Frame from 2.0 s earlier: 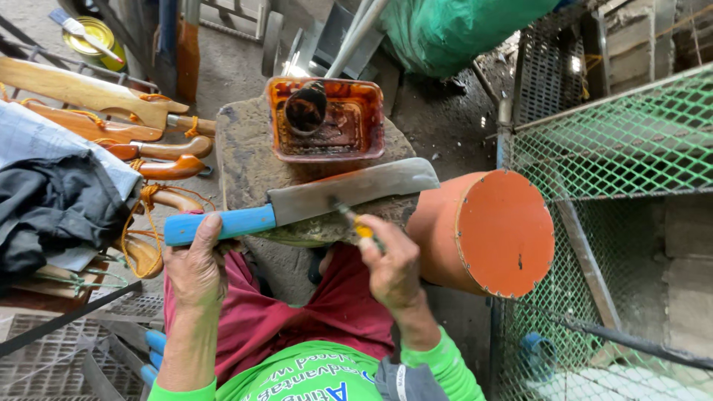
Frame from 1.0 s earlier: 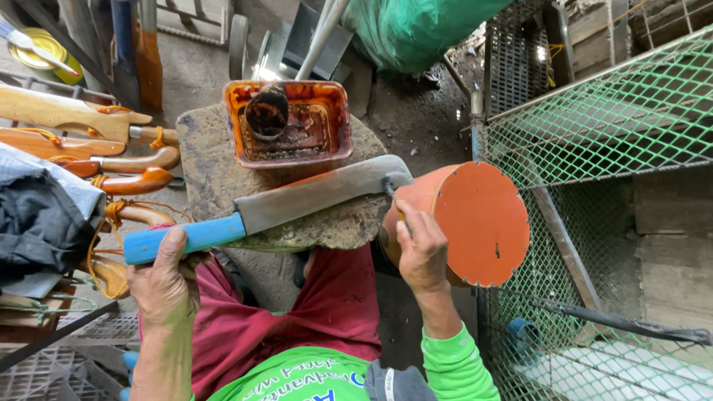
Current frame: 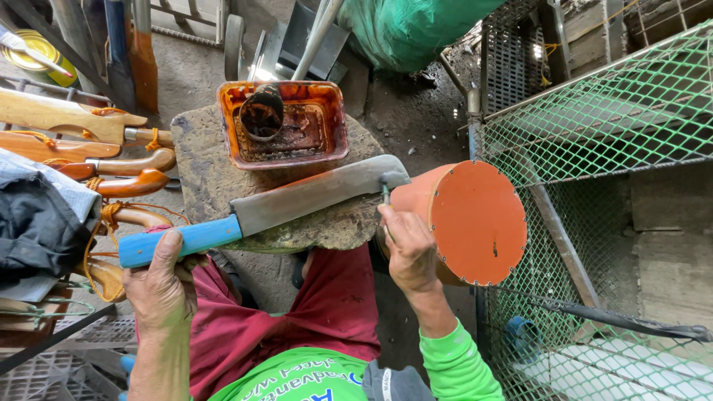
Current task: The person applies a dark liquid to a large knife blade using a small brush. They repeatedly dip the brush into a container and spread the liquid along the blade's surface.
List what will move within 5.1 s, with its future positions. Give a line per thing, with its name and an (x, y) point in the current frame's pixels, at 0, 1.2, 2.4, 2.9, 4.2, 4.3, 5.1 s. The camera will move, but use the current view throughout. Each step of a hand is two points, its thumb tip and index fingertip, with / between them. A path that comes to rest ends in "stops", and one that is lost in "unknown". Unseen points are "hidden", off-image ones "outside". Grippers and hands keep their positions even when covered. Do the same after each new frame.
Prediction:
large knife with blue handle: (266, 211) (268, 209) (267, 210) (262, 211) (279, 202) (281, 201) (284, 198)
small green and yellow brush: (388, 205) (384, 186) (359, 188) (356, 199) (399, 191) (376, 200) (402, 188)
left hand: (170, 236)/(166, 228) (176, 238)/(173, 233) (176, 240)/(173, 232) (168, 239)/(169, 236) (345, 242)/(333, 213) (345, 241)/(333, 213) (347, 246)/(334, 219)
right hand: (398, 225)/(391, 201) (381, 201)/(375, 180) (365, 212)/(356, 189) (362, 220)/(354, 199) (389, 220)/(384, 195) (389, 225)/(381, 198) (402, 221)/(397, 194)

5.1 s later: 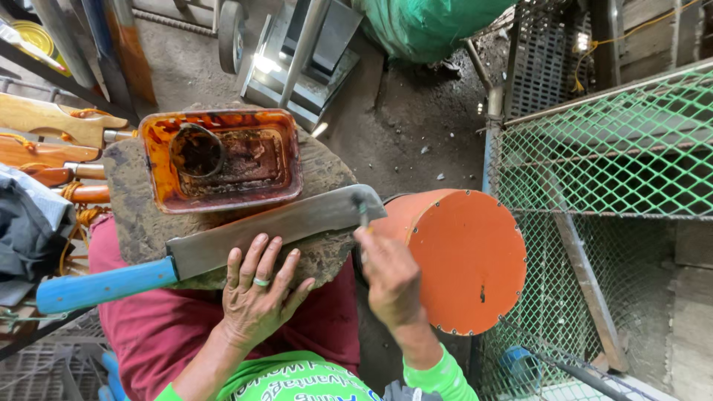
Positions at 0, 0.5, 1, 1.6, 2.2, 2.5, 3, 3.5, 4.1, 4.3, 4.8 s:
large knife with blue handle: (216, 248) (210, 251) (194, 255) (191, 258) (187, 268) (183, 264) (183, 264) (183, 264) (200, 260) (200, 259) (189, 264)
small green and yellow brush: (365, 226) (350, 240) (368, 240) (347, 239) (313, 252) (282, 268) (333, 240) (310, 254) (262, 283) (252, 285) (261, 278)
left hand: (307, 282)/(294, 254) (305, 290)/(295, 263) (300, 288)/(294, 260) (294, 288)/(288, 263) (283, 289)/(278, 266) (276, 325)/(273, 307) (259, 344)/(256, 331) (169, 303)/(132, 280) (159, 294)/(127, 262) (159, 294)/(128, 262) (157, 297)/(125, 267)
right hand: (365, 262)/(357, 235) (359, 271)/(352, 244) (354, 266)/(351, 238) (336, 270)/(326, 244) (323, 276)/(314, 250) (307, 288)/(293, 262) (328, 266)/(318, 243) (318, 279)/(306, 254) (271, 306)/(258, 283) (257, 312)/(243, 288) (262, 297)/(252, 273)

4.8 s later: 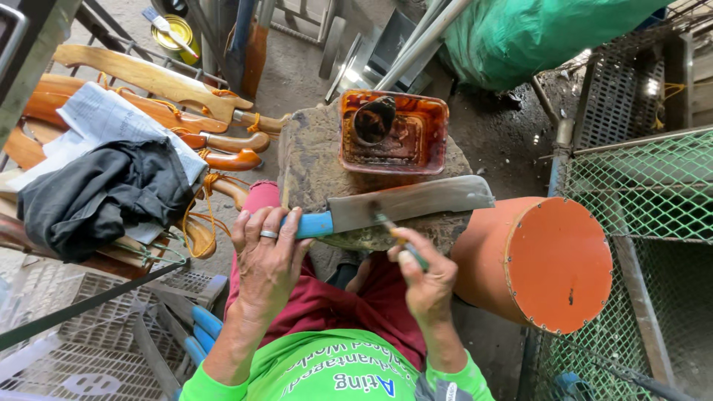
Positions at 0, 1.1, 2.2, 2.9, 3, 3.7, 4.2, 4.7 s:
small green and yellow brush: (400, 238) (385, 233) (487, 202) (522, 224) (518, 221) (497, 214) (504, 218) (469, 227)
right hand: (397, 255)/(392, 233) (389, 256)/(386, 233) (486, 214)/(490, 198) (523, 234)/(524, 220) (519, 233)/(521, 218) (483, 239)/(485, 215) (497, 238)/(498, 214) (472, 249)/(470, 228)

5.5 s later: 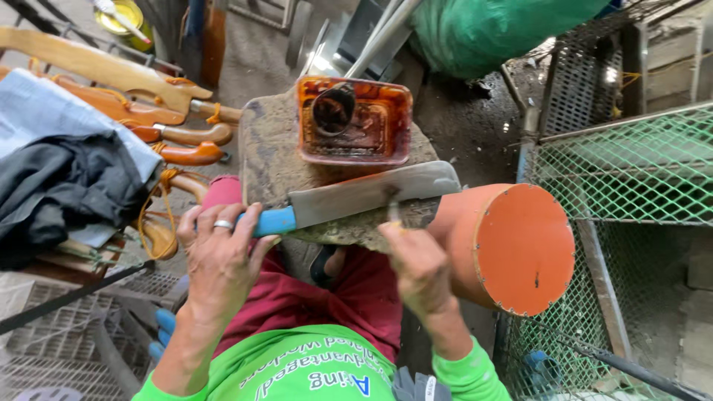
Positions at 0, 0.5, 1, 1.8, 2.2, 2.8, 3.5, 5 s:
small green and yellow brush: (396, 221) (328, 234) (308, 251) (300, 227) (317, 228) (356, 222) (398, 229) (428, 220)
left hand: (270, 242)/(256, 208) (272, 240)/(256, 205) (272, 236)/(255, 204) (272, 237)/(255, 205) (274, 237)/(257, 203) (273, 235)/(256, 203) (269, 240)/(254, 206) (253, 242)/(259, 212)
right hand: (396, 249)/(385, 225) (333, 264)/(318, 244) (316, 272)/(295, 256) (311, 257)/(291, 239) (334, 257)/(315, 236) (363, 252)/(351, 234) (389, 243)/(385, 224) (444, 233)/(441, 213)

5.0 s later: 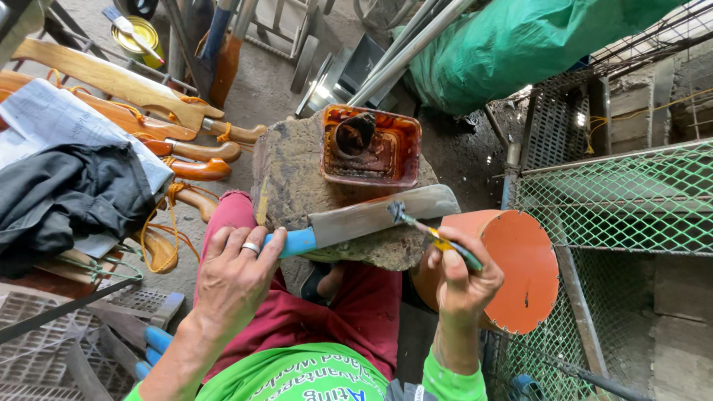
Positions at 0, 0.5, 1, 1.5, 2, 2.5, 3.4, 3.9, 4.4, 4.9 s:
large knife with blue handle: (339, 225) (346, 241) (336, 240) (333, 240) (345, 227) (347, 221) (347, 225) stops
small green and yellow brush: (437, 236) (428, 289) (380, 263) (415, 234) (399, 230) (395, 228) (351, 226) (375, 227) (348, 254) (341, 253)
left hand: (271, 251)/(280, 223) (287, 293)/(285, 286) (285, 290)/(259, 283) (283, 277)/(264, 259) (282, 256)/(263, 237) (280, 249)/(250, 215) (270, 232)/(271, 224) stops
right hand: (452, 248)/(449, 230) (441, 302)/(437, 282) (392, 273)/(387, 257) (424, 238)/(422, 227) (400, 233)/(394, 221) (401, 230)/(396, 221) (361, 230)/(355, 219) (374, 234)/(373, 219) (349, 278)/(343, 263) (347, 269)/(341, 245)

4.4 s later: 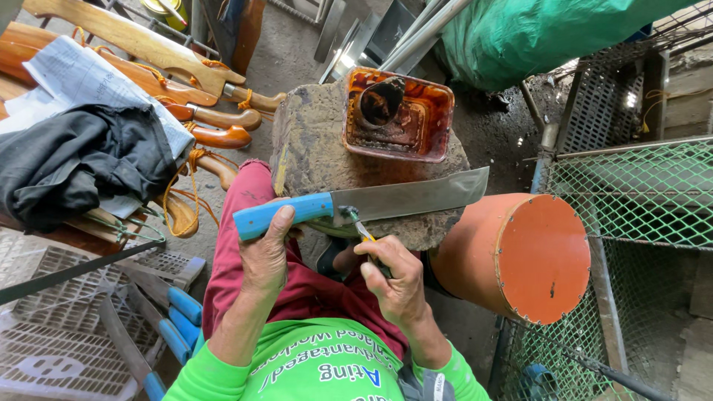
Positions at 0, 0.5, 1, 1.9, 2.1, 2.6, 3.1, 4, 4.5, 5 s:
small green and yellow brush: (367, 236) (359, 234) (354, 230) (366, 226) (397, 220) (413, 247) (357, 254) (462, 223) (453, 219) (480, 200)
right hand: (367, 261)/(361, 245) (365, 251)/(360, 226) (360, 243)/(354, 218) (374, 240)/(370, 213) (406, 230)/(403, 203) (407, 259)/(406, 233) (374, 270)/(369, 245) (462, 241)/(464, 215) (465, 226)/(467, 202) (475, 216)/(479, 193)

